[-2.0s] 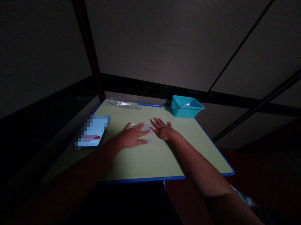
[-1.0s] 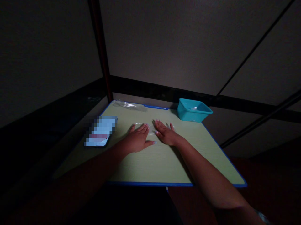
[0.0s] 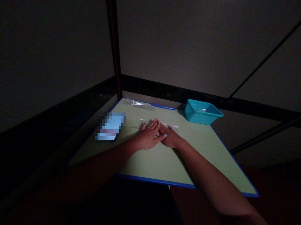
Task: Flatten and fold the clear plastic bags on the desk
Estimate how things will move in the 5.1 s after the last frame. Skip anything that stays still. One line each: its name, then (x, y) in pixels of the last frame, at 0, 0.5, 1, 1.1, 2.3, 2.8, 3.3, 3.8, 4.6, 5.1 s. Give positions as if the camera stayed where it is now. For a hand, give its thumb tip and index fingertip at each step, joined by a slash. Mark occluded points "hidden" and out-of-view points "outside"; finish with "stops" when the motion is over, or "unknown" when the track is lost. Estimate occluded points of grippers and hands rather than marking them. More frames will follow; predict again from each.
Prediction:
clear plastic bag: (159, 127) (159, 128) (156, 127) (156, 127) (153, 128) (153, 127) (157, 128) (152, 126) (157, 127) (153, 128)
left hand: (165, 135)/(161, 123) (165, 137)/(163, 126) (158, 132)/(153, 121) (159, 132)/(155, 120) (153, 128)/(147, 120) (151, 125)/(144, 114) (159, 135)/(158, 124) (151, 128)/(145, 120) (163, 136)/(161, 125) (152, 128)/(143, 119)

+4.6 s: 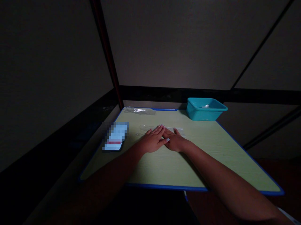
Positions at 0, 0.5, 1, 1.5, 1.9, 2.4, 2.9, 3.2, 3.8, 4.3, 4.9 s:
clear plastic bag: (161, 131) (157, 132) (161, 130) (158, 132) (156, 132) (161, 131) (158, 132) (157, 131) (159, 131) (160, 131) (161, 137)
left hand: (167, 139)/(165, 128) (156, 132)/(147, 125) (171, 142)/(168, 129) (161, 136)/(156, 126) (153, 131)/(145, 124) (166, 141)/(164, 129) (162, 138)/(157, 128) (156, 134)/(150, 126) (158, 136)/(158, 126) (154, 131)/(154, 126) (157, 135)/(158, 133)
right hand: (162, 141)/(158, 129) (160, 139)/(158, 129) (163, 143)/(157, 131) (160, 139)/(158, 129) (159, 139)/(158, 128) (161, 141)/(158, 129) (160, 140)/(158, 129) (159, 140)/(157, 129) (161, 137)/(160, 126) (168, 127)/(168, 124) (165, 133)/(167, 132)

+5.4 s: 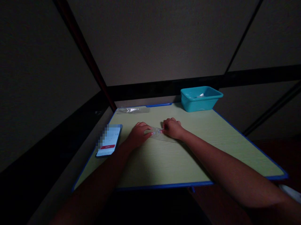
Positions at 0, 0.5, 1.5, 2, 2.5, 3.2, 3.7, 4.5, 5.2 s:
clear plastic bag: (157, 134) (158, 134) (161, 134) (163, 134) (165, 132) (165, 130) (166, 128) (166, 129) (158, 133)
left hand: (151, 133)/(152, 131) (151, 134)/(152, 131) (156, 139)/(158, 137) (155, 139)/(158, 134) (158, 143)/(159, 134) (159, 143)/(163, 137) (161, 146)/(165, 136) (162, 146)/(166, 136) (157, 134)/(157, 131)
right hand: (161, 131)/(163, 129) (162, 130)/(166, 131) (168, 129)/(167, 130) (177, 135)/(178, 135) (179, 126)/(181, 127) (178, 122)/(179, 123) (176, 115)/(177, 117) (168, 109)/(159, 114) (165, 131)/(164, 118)

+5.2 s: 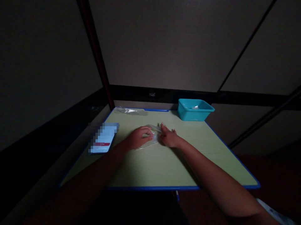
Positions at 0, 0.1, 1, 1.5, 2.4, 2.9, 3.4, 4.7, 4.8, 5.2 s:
clear plastic bag: (153, 137) (150, 138) (147, 139) (147, 139) (146, 139) (145, 140) (144, 141) (147, 139) (145, 140) (145, 138)
left hand: (153, 137)/(153, 135) (151, 131)/(150, 129) (146, 122)/(144, 126) (144, 129)/(142, 126) (141, 137)/(143, 132) (139, 137)/(141, 132) (138, 138)/(140, 130) (148, 137)/(147, 127) (146, 136)/(146, 127) (148, 142)/(144, 128)
right hand: (160, 136)/(161, 123) (160, 136)/(159, 125) (160, 138)/(157, 124) (159, 141)/(153, 125) (154, 144)/(153, 126) (149, 148)/(150, 128) (150, 144)/(148, 129) (149, 145)/(147, 134) (149, 145)/(146, 135) unknown

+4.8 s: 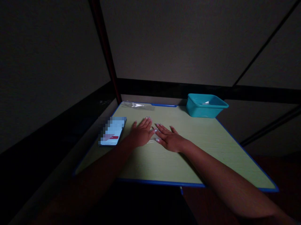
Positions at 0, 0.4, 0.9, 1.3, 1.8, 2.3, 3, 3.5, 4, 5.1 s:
clear plastic bag: (153, 135) (152, 132) (154, 133) (156, 134) (156, 136) (159, 135) stops
left hand: (154, 131)/(153, 121) (155, 136)/(152, 123) (156, 138)/(154, 122) (154, 130)/(156, 130) (156, 140)/(153, 135) (157, 140)/(153, 135) (157, 137)/(158, 133) (158, 138)/(157, 131) (158, 136)/(153, 135) (159, 139)/(158, 130)

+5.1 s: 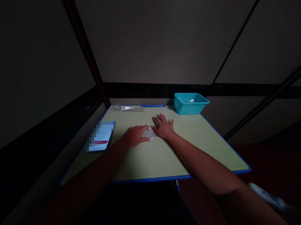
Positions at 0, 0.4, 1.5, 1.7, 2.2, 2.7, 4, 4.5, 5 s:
clear plastic bag: (149, 134) (148, 134) (148, 133) (148, 133) (146, 138) (148, 136) (145, 136) (145, 134) (142, 135)
left hand: (149, 139)/(148, 130) (149, 140)/(149, 132) (149, 138)/(151, 130) (148, 138)/(151, 129) (149, 132)/(145, 135) (145, 136)/(144, 139) (147, 141)/(151, 129) (147, 139)/(146, 124) (146, 143)/(144, 121)
right hand: (152, 126)/(154, 117) (151, 131)/(152, 118) (148, 136)/(148, 120) (151, 136)/(152, 120) (149, 145)/(143, 133) (149, 144)/(146, 127) (151, 148)/(145, 136) (150, 140)/(146, 128) (146, 137)/(141, 129)

